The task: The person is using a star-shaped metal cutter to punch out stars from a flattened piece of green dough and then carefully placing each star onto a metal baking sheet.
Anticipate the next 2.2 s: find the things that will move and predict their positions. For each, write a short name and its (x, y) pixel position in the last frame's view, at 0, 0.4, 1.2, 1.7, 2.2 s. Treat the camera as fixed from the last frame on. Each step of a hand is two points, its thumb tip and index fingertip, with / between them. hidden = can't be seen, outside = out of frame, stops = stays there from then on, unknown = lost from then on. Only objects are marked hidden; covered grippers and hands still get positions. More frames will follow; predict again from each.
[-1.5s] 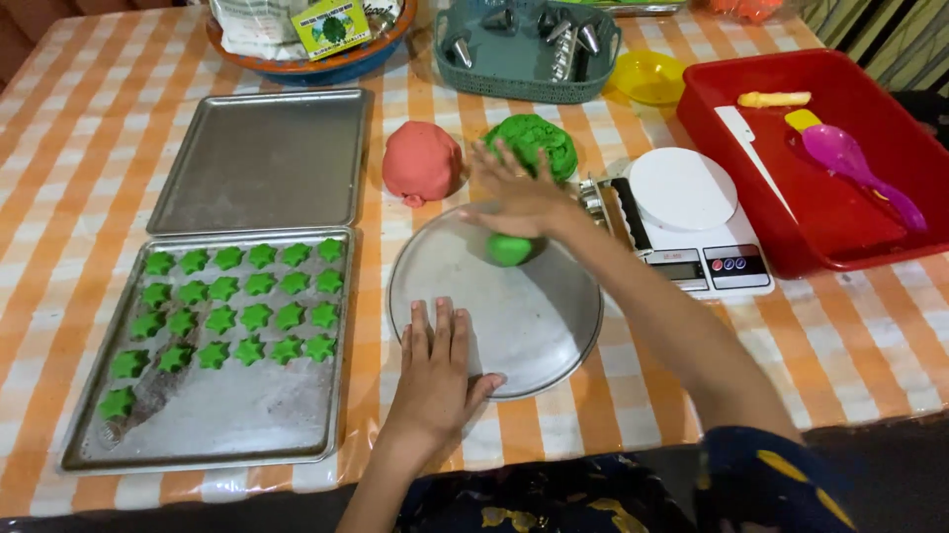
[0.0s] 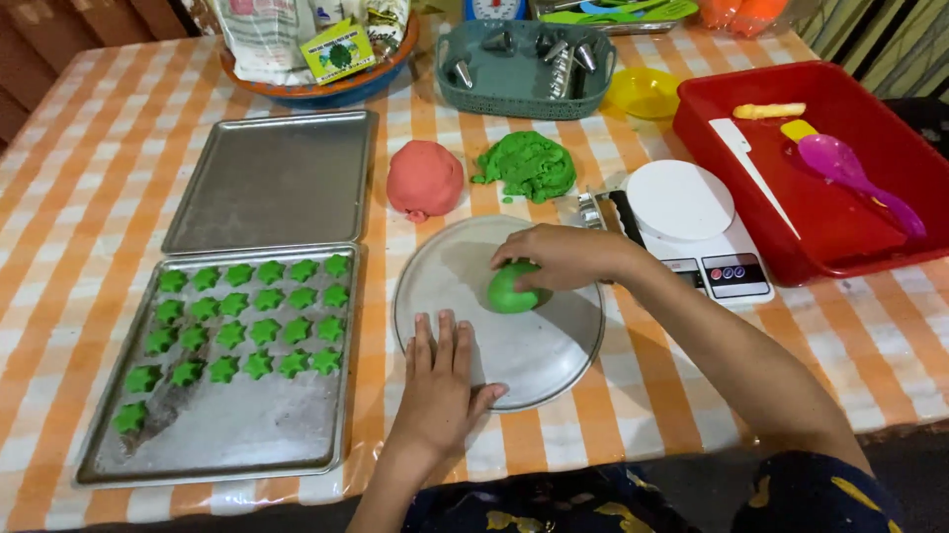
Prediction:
small smooth green dough ball: (513, 289) (498, 297) (503, 293) (499, 306) (502, 325)
right hand: (516, 288)/(494, 272) (490, 329)/(477, 304) (477, 257)/(486, 284) (461, 280)/(438, 254) (483, 348)/(461, 282)

